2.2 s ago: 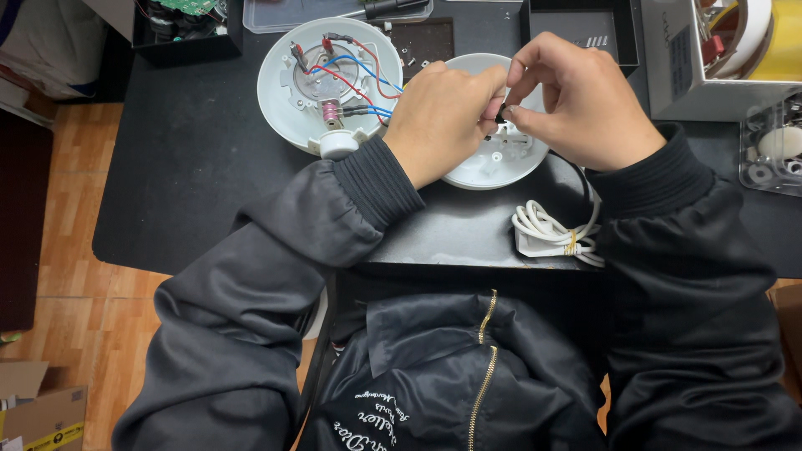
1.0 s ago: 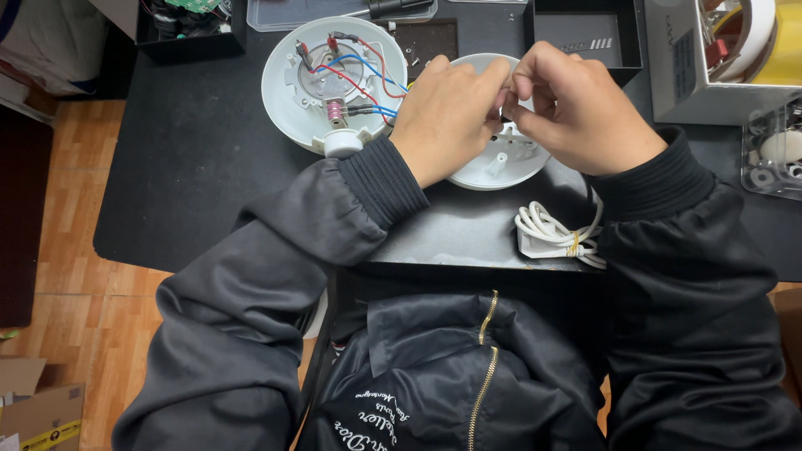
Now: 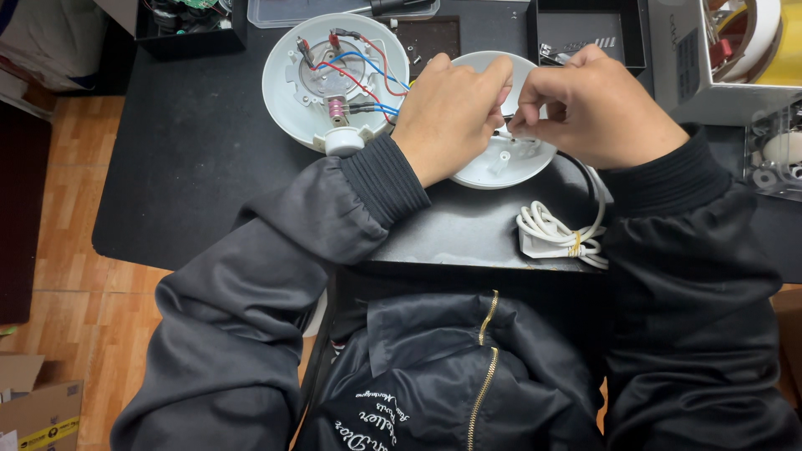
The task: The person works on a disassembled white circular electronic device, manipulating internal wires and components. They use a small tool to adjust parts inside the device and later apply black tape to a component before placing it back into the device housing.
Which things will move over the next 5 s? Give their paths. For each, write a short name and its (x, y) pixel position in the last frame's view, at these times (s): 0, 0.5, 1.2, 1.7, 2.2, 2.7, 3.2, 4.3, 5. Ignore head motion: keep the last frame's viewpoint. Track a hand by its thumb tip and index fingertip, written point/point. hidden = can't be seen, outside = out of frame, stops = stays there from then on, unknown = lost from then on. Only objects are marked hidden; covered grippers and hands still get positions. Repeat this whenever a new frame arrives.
right hand: (520, 126)/(543, 126) (514, 118)/(527, 109) (513, 124)/(518, 122) (509, 122)/(517, 122) (515, 112)/(518, 120) (510, 121)/(515, 119) (512, 111)/(525, 123) (506, 123)/(515, 114) (514, 106)/(542, 126)

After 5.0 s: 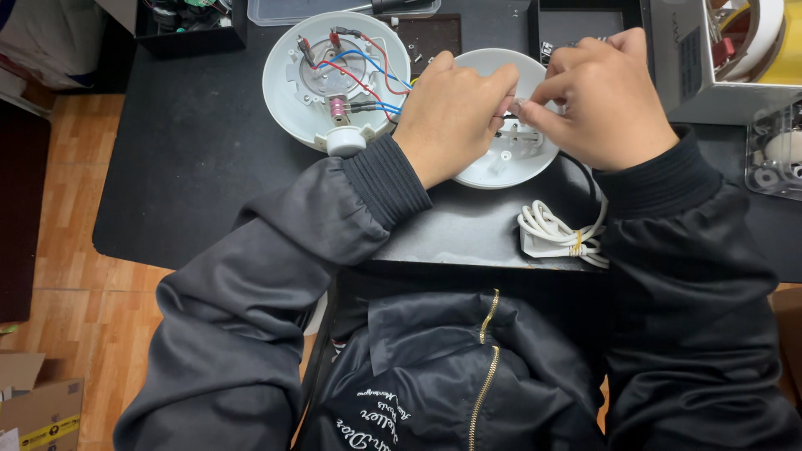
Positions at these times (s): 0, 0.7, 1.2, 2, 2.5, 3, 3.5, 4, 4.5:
right hand: (515, 105)/(543, 124) (511, 107)/(523, 112) (510, 117)/(528, 125) (513, 113)/(533, 126) (508, 122)/(532, 124) (511, 121)/(527, 125) (509, 127)/(521, 123) (509, 126)/(514, 121) (509, 121)/(513, 121)

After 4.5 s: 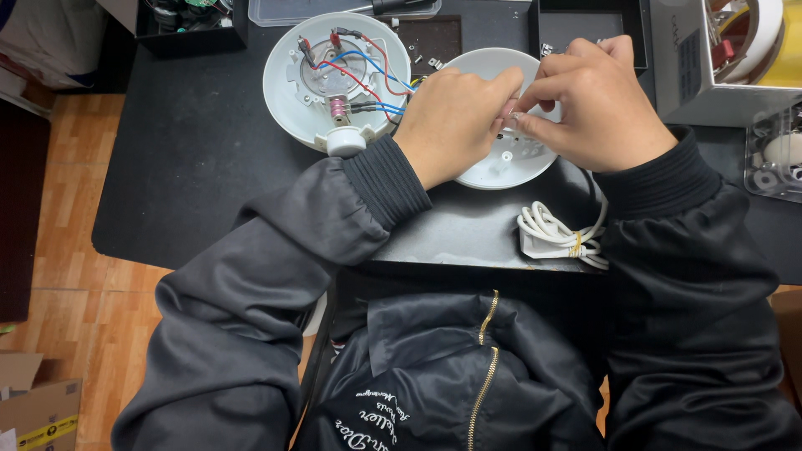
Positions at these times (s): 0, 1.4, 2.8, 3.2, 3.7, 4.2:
right hand: (509, 122)/(513, 122) (522, 110)/(518, 120) (517, 114)/(530, 120) (515, 114)/(526, 121) (514, 122)/(523, 117) (521, 111)/(524, 119)

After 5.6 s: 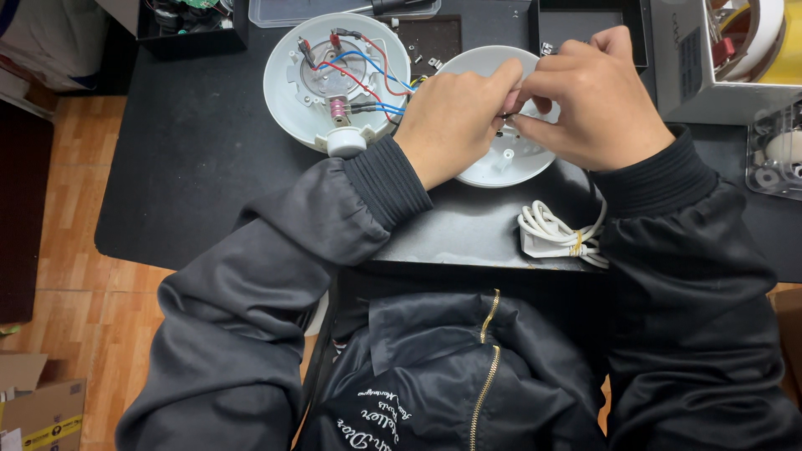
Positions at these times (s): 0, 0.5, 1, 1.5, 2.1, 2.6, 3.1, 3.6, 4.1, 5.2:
small white wire connector: hidden hidden (509, 112) (507, 113) (507, 116) hidden hidden hidden (568, 55) (556, 59)
red and blue wires with black ends: (504, 118) (505, 117) (502, 117) (504, 120) (504, 121) (505, 120) (504, 120) (483, 129) (482, 128) (474, 129)
left hand: (492, 114)/(500, 95) (490, 118)/(499, 93) (492, 118)/(501, 93) (496, 117)/(501, 93) (496, 116)/(502, 93) (497, 117)/(504, 93) (489, 124)/(505, 94) (450, 96)/(469, 107) (445, 103)/(474, 103) (402, 149)/(406, 117)
right hand: (518, 113)/(521, 115) (513, 118)/(515, 116) (512, 112)/(530, 119) (514, 112)/(518, 117) (510, 117)/(514, 117) (514, 114)/(517, 114) (509, 117)/(515, 118) (521, 73)/(533, 84) (575, 59)/(565, 57) (573, 61)/(563, 58)

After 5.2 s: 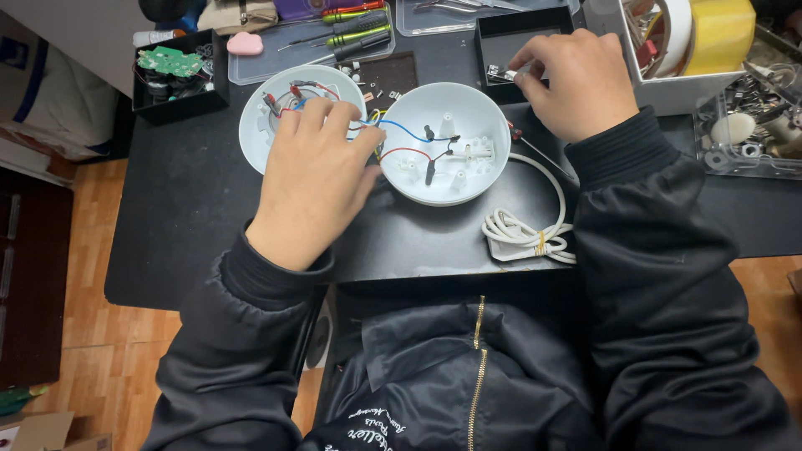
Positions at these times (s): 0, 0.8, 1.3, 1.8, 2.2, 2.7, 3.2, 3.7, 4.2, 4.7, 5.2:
black electrical tape roll: hidden hidden (564, 104) (548, 70) (530, 29) (510, 47) (514, 49) (506, 58) (503, 62) stops
small white wire connector: (511, 75) (520, 67) (529, 73) hidden hidden hidden hidden hidden hidden hidden hidden
left hand: (373, 171)/(370, 144) (385, 82)/(377, 75) (387, 41)/(392, 55) (518, 10)/outside (520, 36)/outside (492, 52)/(521, 23) (507, 51)/(515, 33) (480, 46)/(470, 59) (472, 54)/(470, 52) (481, 64)/(470, 57) (484, 63)/(476, 53)
right hand: (524, 75)/(516, 74) (522, 68)/(513, 68) (589, 43)/(572, 43) (542, 73)/(540, 57) (544, 58)/(575, 0) (526, 63)/(541, 21) (512, 64)/(544, 16) (500, 78)/(523, 38) (495, 83)/(519, 42) (492, 88)/(513, 52) (493, 89)/(518, 51)

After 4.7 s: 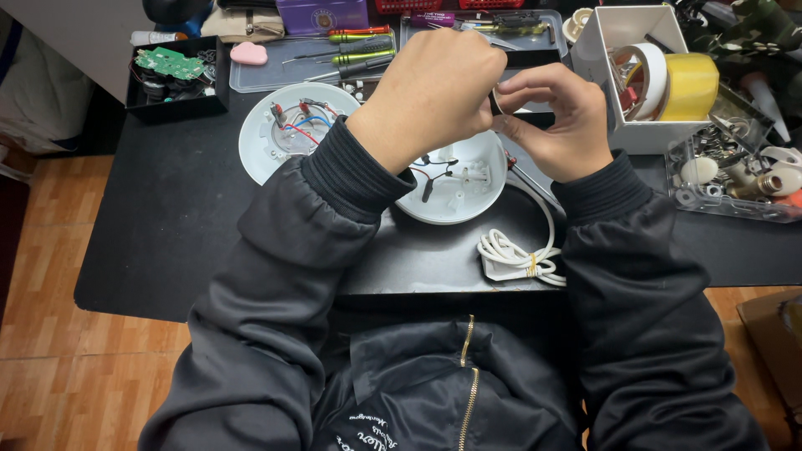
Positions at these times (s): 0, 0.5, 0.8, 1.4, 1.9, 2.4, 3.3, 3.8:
black electrical tape roll: (494, 100) (496, 101) (498, 98) (499, 91) (501, 98) (504, 92) (509, 100) (524, 100)
left hand: (476, 97)/(467, 90) (479, 97)/(472, 87) (478, 91)/(469, 81) (501, 111)/(481, 75) (475, 85)/(467, 85) (487, 71)/(477, 61) (509, 69)/(481, 75) (512, 77)/(488, 77)
right hand: (486, 120)/(508, 89) (488, 121)/(513, 89) (492, 116)/(516, 85) (496, 112)/(525, 81) (491, 116)/(518, 86) (500, 110)/(524, 82) (505, 111)/(538, 75) (520, 122)/(546, 74)

